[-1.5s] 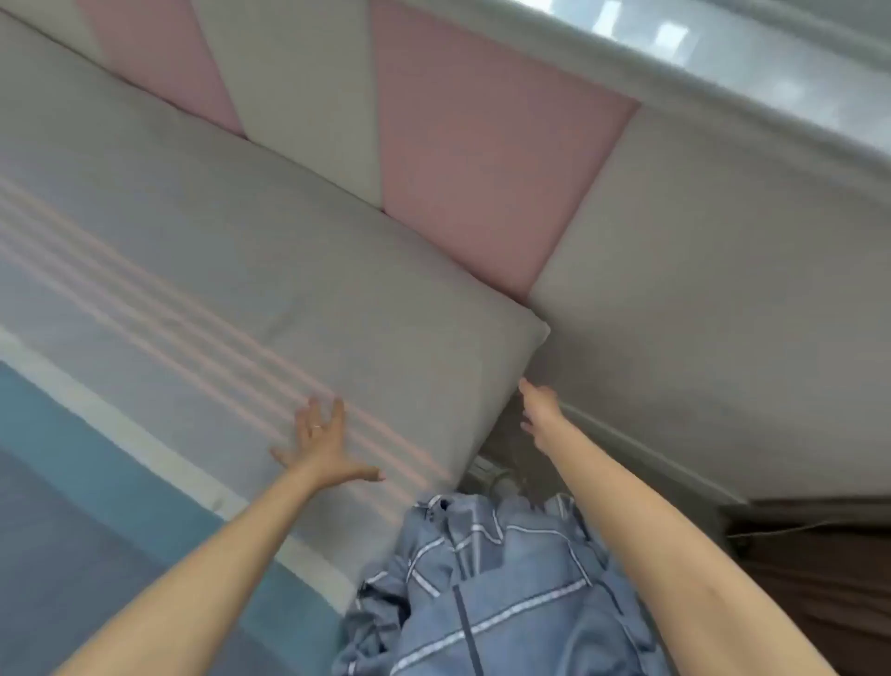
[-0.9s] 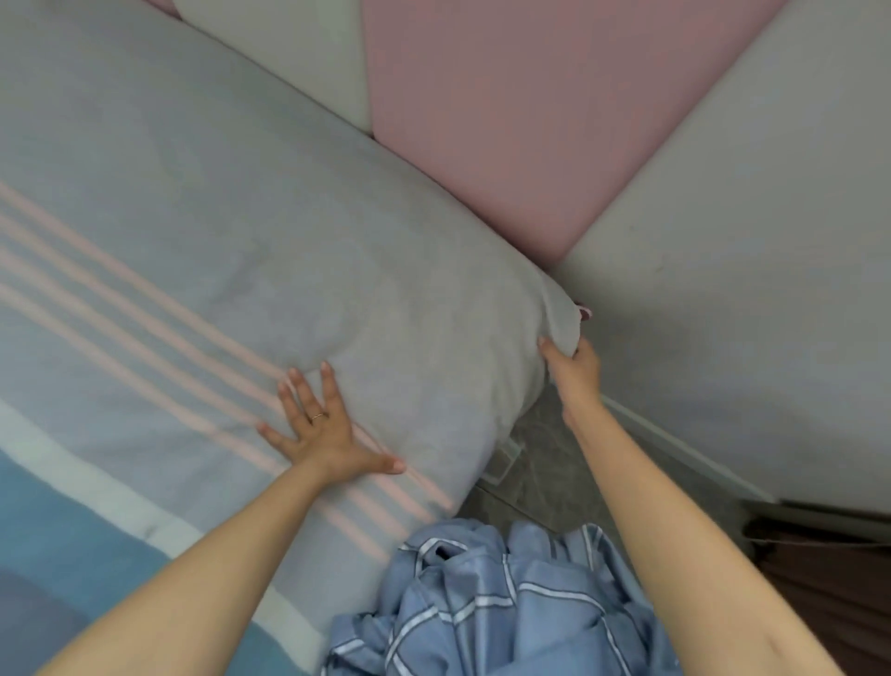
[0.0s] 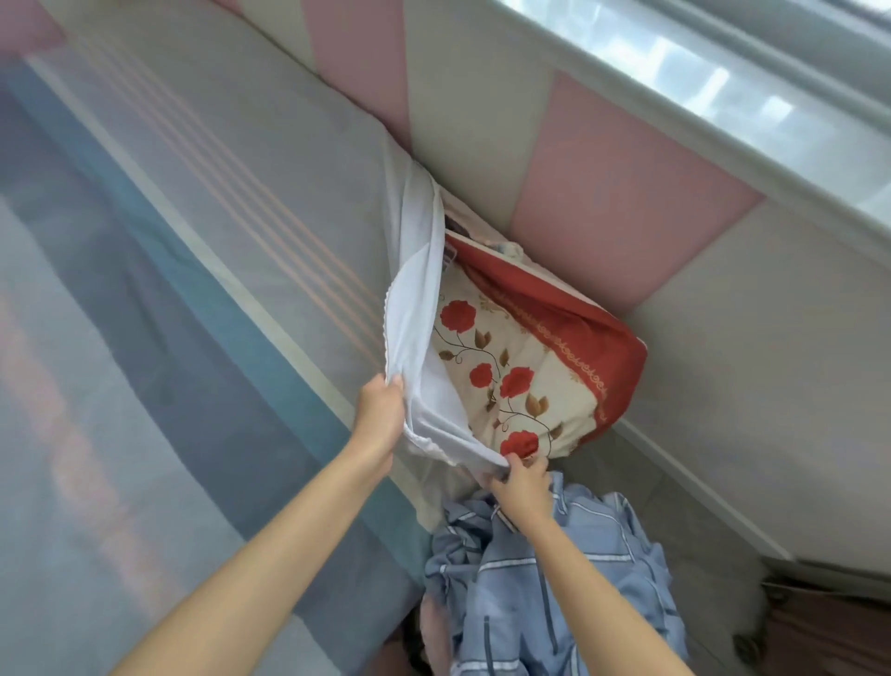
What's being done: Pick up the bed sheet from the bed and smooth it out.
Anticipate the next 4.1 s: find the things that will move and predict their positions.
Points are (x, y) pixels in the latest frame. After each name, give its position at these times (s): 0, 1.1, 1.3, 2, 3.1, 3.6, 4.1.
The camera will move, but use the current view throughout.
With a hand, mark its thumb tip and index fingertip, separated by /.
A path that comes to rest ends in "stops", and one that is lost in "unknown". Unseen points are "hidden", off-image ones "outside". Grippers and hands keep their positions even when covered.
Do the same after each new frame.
grey striped bed sheet: (195, 334) outside outside outside hidden outside outside
left hand: (391, 377)/(409, 373) outside/(2, 530) outside unknown
right hand: (485, 478)/(502, 462) outside outside outside unknown

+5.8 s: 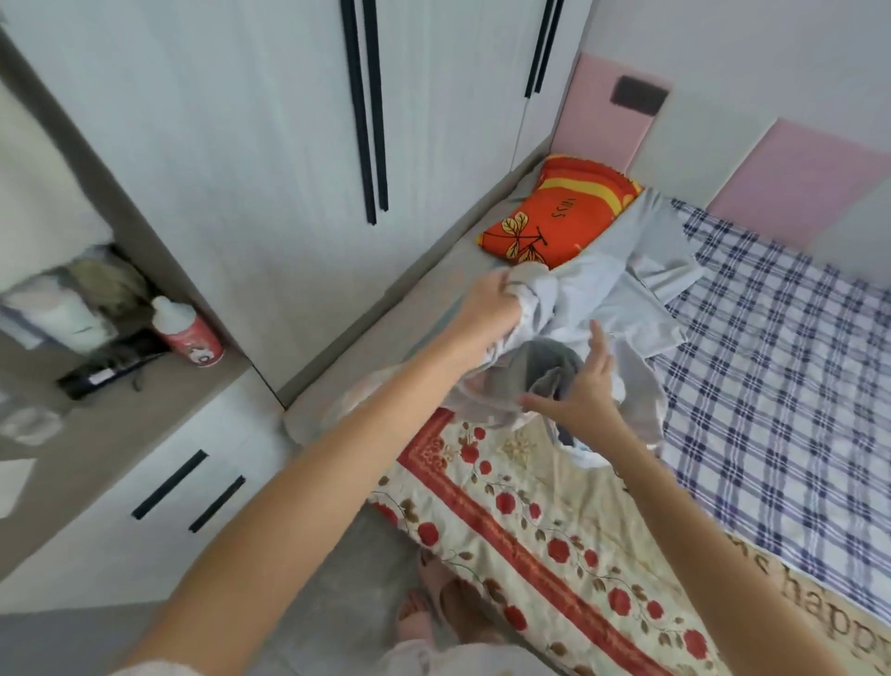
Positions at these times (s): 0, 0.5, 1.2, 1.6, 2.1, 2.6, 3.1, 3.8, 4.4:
grey striped bed sheet: (543, 334) (561, 342) (598, 270) (570, 314) (530, 371) (542, 301) (525, 310) stops
orange pillow with leaf print: (561, 212) (561, 212) (561, 212) (561, 212) (561, 212) (561, 212) (554, 226) (550, 263) (742, 234)
left hand: (499, 300)/(521, 290) (481, 420)/(474, 379) (601, 253)/(603, 249) (547, 295)/(554, 291) (529, 362)/(525, 337) (510, 313)/(530, 275) (508, 327)/(520, 307) (478, 292)/(485, 297) (716, 226)/(698, 274)
right hand: (518, 401)/(584, 329) (634, 304)/(626, 294) (580, 270)/(591, 239) (637, 323)/(664, 315) (537, 402)/(560, 376) (529, 302)/(530, 305) (557, 278)/(578, 286) (576, 297)/(582, 294) (875, 158)/(887, 132)

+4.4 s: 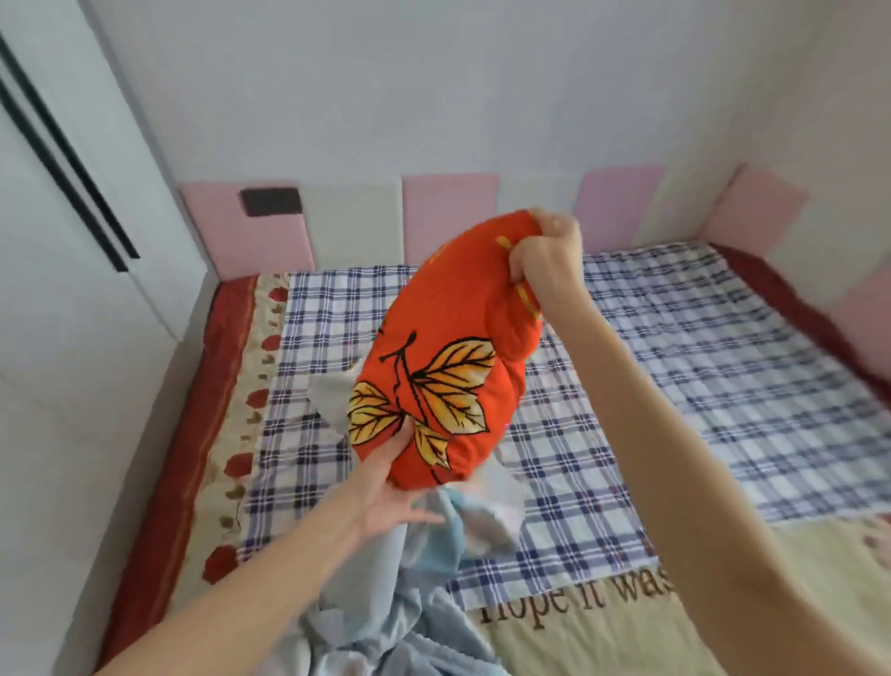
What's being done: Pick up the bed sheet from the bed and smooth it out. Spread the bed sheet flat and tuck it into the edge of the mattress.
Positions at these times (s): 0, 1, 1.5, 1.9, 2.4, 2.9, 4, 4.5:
grey striped bed sheet: (404, 557) (382, 561) (412, 639) outside outside (823, 581) hidden hidden
orange pillow with leaf print: (448, 348) (585, 439) (585, 439) (585, 439) (585, 439) (585, 439) (585, 439) hidden
blue and white plaid sheet: (585, 411) (585, 411) (585, 411) (585, 411) (585, 411) (585, 411) (442, 442) (444, 440)
left hand: (419, 411)/(442, 440) (343, 655)/(323, 633) outside outside outside outside (310, 644)/(324, 605) outside
right hand: (511, 274)/(501, 245) (399, 531)/(418, 504) outside (425, 615)/(442, 639) outside (890, 592)/outside (405, 646)/(383, 610) (350, 610)/(350, 581)

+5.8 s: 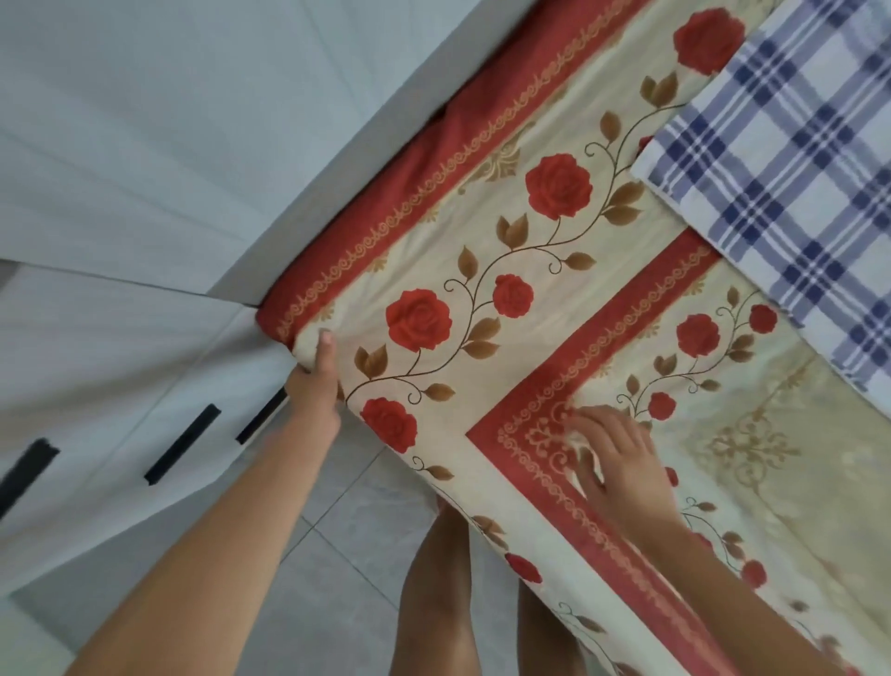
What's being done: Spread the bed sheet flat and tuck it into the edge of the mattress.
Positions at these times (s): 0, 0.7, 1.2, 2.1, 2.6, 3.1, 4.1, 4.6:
cream and red rose-patterned mattress cover: (529, 334) (557, 289) outside outside outside outside outside outside
left hand: (327, 325)/(328, 353) (429, 300)/(410, 223) (549, 190)/(537, 120) (793, 80)/outside (806, 57)/outside (797, 61)/outside (638, 17)/outside outside
right hand: (581, 446)/(566, 416) (477, 414)/(440, 394) (557, 251)/(538, 213) outside outside outside outside outside

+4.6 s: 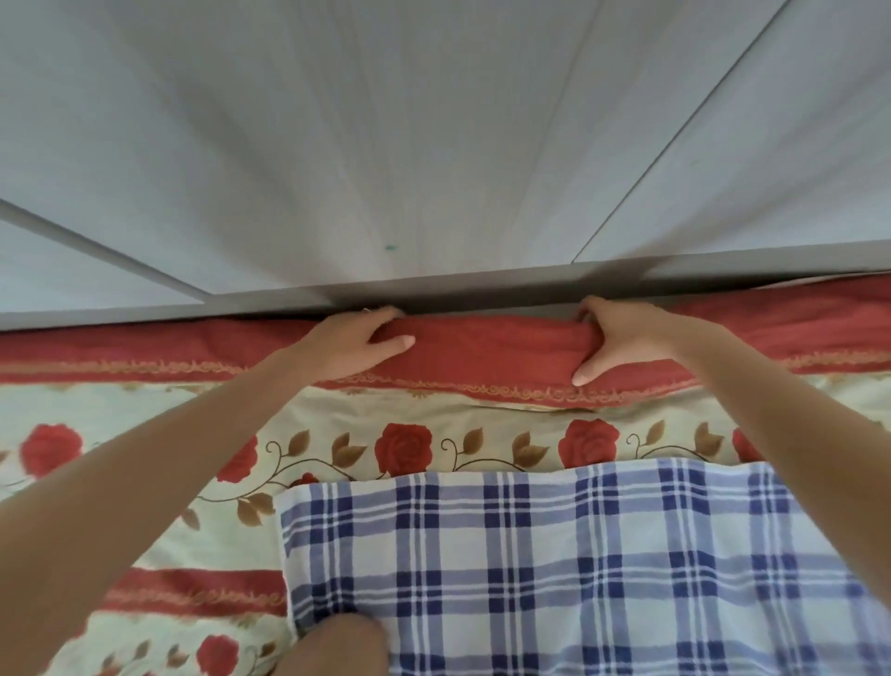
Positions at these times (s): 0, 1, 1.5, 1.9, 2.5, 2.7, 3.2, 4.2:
cream and red rose-patterned mattress cover: (480, 383) (498, 393) (485, 383) (581, 383) (581, 383) (828, 381) outside outside
left hand: (419, 337)/(407, 329) (509, 326)/(494, 323) (505, 361)/(474, 318) (562, 404)/(569, 349) (730, 368)/(740, 324) (805, 345)/(796, 292) outside outside
right hand: (566, 384)/(571, 330) (582, 330)/(582, 346) (524, 384)/(526, 309) (690, 391)/(702, 361) (843, 458)/(878, 436) (837, 457)/(875, 436) stops

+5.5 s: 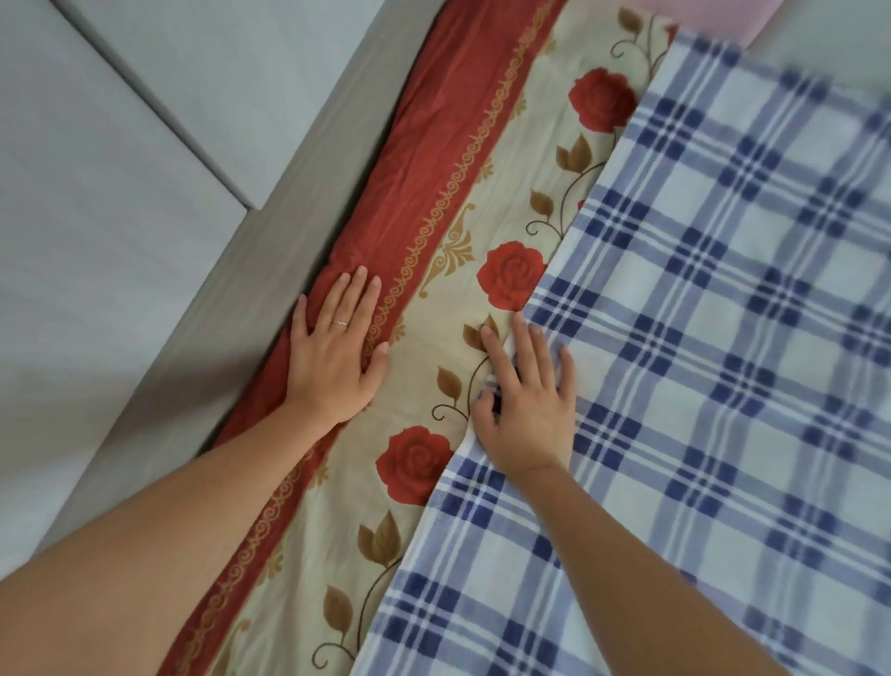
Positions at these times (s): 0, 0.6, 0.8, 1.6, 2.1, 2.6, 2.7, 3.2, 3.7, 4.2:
blue and white plaid sheet: (696, 390) (845, 449) (762, 424) (861, 433) outside outside outside (889, 419) outside outside
left hand: (379, 344)/(370, 284) (586, 279)/(528, 222) (614, 317)/(533, 227) (617, 312)/(611, 229) outside outside outside outside outside outside
right hand: (488, 386)/(492, 331) (507, 456)/(502, 400) (806, 456)/(844, 408) (780, 300)/(803, 242) outside outside outside outside outside outside

